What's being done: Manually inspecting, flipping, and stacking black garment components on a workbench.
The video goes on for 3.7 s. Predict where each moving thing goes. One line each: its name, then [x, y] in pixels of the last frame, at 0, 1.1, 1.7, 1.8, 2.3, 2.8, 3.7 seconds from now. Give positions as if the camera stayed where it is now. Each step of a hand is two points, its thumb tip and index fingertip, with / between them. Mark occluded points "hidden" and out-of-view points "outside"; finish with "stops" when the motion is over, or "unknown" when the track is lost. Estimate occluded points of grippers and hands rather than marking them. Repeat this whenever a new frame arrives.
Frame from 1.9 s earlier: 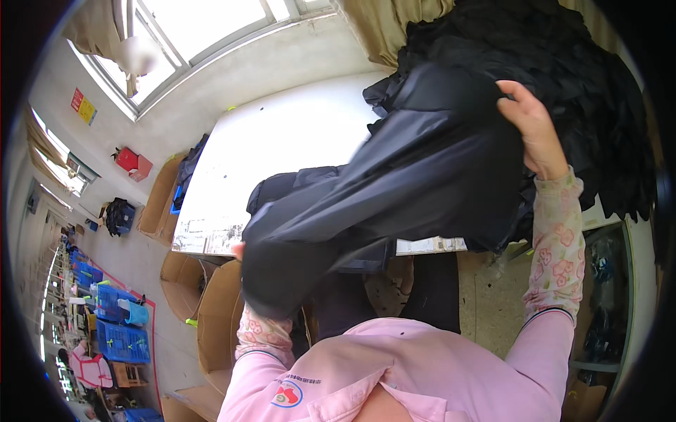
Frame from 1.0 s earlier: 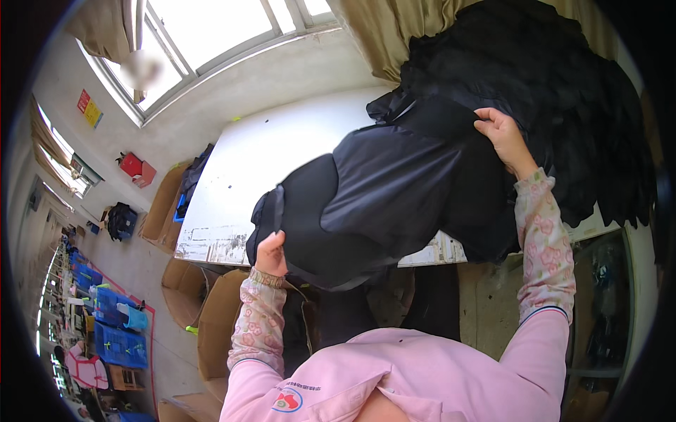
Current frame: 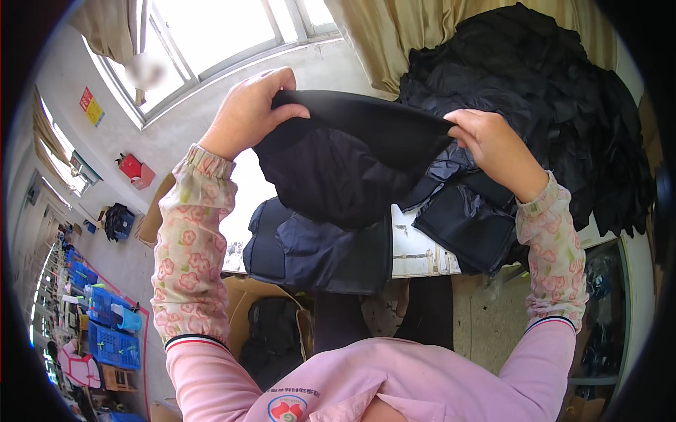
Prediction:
black garment panel with mesh trim: [343, 158] [302, 211] [312, 233] [323, 234] [307, 238] stops
black garment panel with mesh trim: [449, 164] [449, 164] [449, 164] [449, 164] [449, 164] [423, 135] [379, 212]
left hand: [307, 112]/[285, 92] [356, 263]/[382, 271] [249, 234]/[238, 219] [285, 224]/[272, 204] unknown
right hand: [456, 134]/[452, 125] [219, 125]/[223, 122] [370, 249]/[377, 233] [375, 254]/[385, 242] [434, 203]/[435, 202] [468, 113]/[461, 99] [372, 233]/[380, 208]

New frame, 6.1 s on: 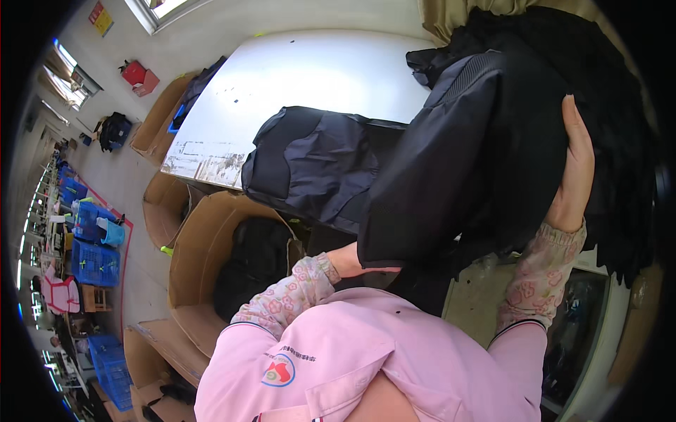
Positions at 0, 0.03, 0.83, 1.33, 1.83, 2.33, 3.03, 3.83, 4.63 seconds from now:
black garment panel with mesh trim: [465, 164] [467, 165] [407, 177] [430, 158] [406, 111] [416, 98] [430, 104] [341, 67] [328, 158]
left hand: [391, 275]/[405, 251] [390, 272]/[408, 252] [381, 167]/[389, 199] [319, 170]/[321, 145] [419, 51]/[400, 24] [413, 47]/[396, 18] [301, 11]/[291, 10] [233, 142]/[232, 148] [280, 152]/[274, 144]
right hand: [570, 102]/[548, 88] [572, 102]/[550, 87] [446, 158]/[449, 155] [538, 133]/[536, 126] [520, 108]/[526, 96] [527, 93]/[523, 88] [451, 54]/[437, 26] [438, 73]/[438, 56] [512, 169]/[513, 160]

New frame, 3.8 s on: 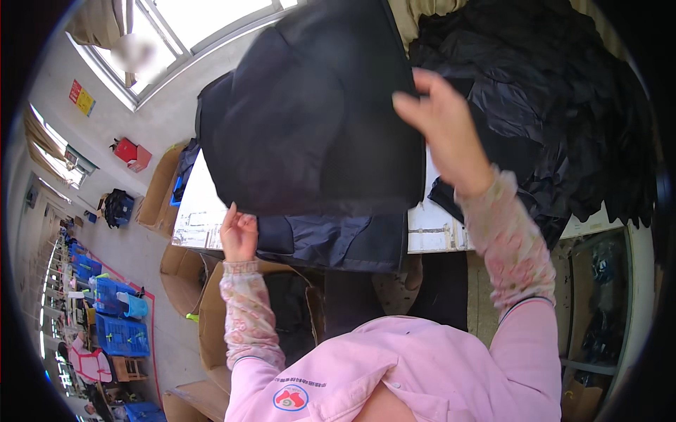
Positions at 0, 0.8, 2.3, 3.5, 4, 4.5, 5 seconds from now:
black garment panel with mesh trim: [312, 121] [325, 204] stops
black garment panel with mesh trim: [501, 121] [501, 121] [470, 172] [420, 215] [417, 214] [460, 168] [447, 145]
left hand: [235, 207]/[235, 213] [280, 209]/[273, 202] [385, 158]/[393, 139] [411, 188]/[431, 179] [353, 144]/[378, 153] [355, 184]/[359, 176] [423, 220]/[442, 216]
right hand: [394, 106]/[391, 87] [502, 163]/[500, 153] [421, 191]/[422, 179] [485, 138]/[487, 109] [469, 188]/[478, 178] [505, 110]/[503, 108] [514, 45]/[499, 50]

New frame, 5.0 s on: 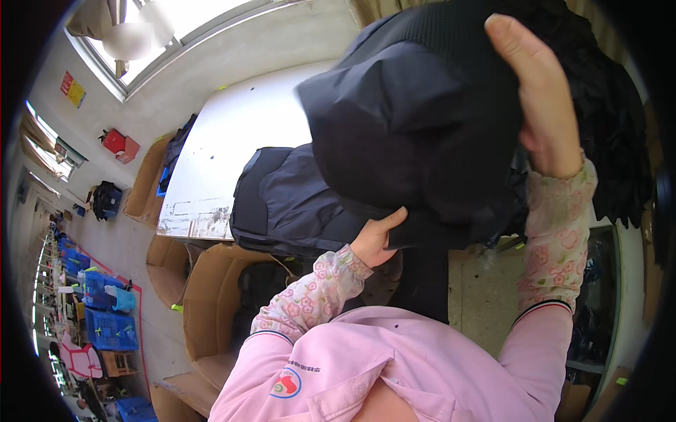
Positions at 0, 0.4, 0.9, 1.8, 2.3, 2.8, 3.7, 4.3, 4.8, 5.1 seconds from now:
black garment panel with mesh trim: [417, 132] [353, 219] [398, 146] [327, 140] [329, 183] [300, 184] stops
black garment panel with mesh trim: hidden [502, 171] [502, 171] [502, 171] [502, 171] [502, 171] [470, 145] [438, 164] [437, 223] [404, 204]
left hand: [398, 208]/[417, 205] [268, 187]/[306, 161] [289, 169]/[303, 173] [226, 169]/[240, 170] [320, 210]/[313, 180] [350, 237]/[346, 204] [424, 132]/[426, 111] [384, 156]/[391, 117] [387, 189]/[403, 164] [364, 135]/[395, 138]
right hand: [482, 30]/[468, 36] [442, 158]/[451, 159] [375, 18]/[351, 31] [389, 82]/[383, 62] [363, 207]/[378, 191] [449, 218]/[449, 203] [471, 107]/[474, 88] [454, 149]/[449, 139] [449, 145]/[450, 129] [420, 170]/[420, 145]

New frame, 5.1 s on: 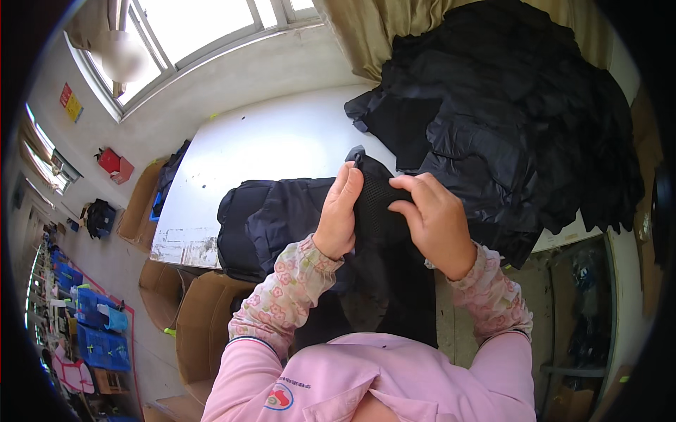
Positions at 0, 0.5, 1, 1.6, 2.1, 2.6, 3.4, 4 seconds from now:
black garment panel with mesh trim: [380, 243] [385, 249] [422, 175] [403, 181] [392, 216] [367, 243] [261, 194] [297, 229]
left hand: [346, 172]/[376, 175] [339, 168]/[352, 179] [350, 277]/[360, 260] [383, 225]/[401, 215] [347, 225]/[357, 221] [258, 212]/[297, 218] [298, 228]/[320, 231] [296, 228]/[287, 205]
right hand: [399, 206]/[398, 183] [411, 218]/[417, 200] [476, 84]/[469, 87] [429, 127]/[428, 125] [451, 147]/[452, 147] [464, 168]/[466, 168] [185, 67]/[208, 35] [349, 241]/[360, 229]

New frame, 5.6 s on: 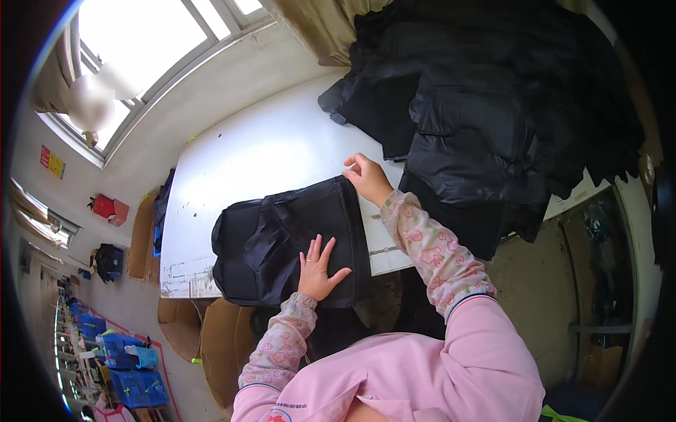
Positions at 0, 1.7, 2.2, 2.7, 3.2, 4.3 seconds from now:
black garment panel with mesh trim: [465, 185] [414, 165] [404, 210] [415, 281] [392, 256] [436, 168]
left hand: [350, 272]/[333, 241] [363, 165]/[372, 145] [369, 212]/[374, 187] [397, 290]/[412, 265] [361, 205]/[375, 205] [375, 271]/[404, 254]
right hand: [347, 175]/[351, 167] [399, 194]/[396, 166] [414, 189]/[409, 189] [400, 191]/[407, 187] [416, 214]/[410, 192] outside

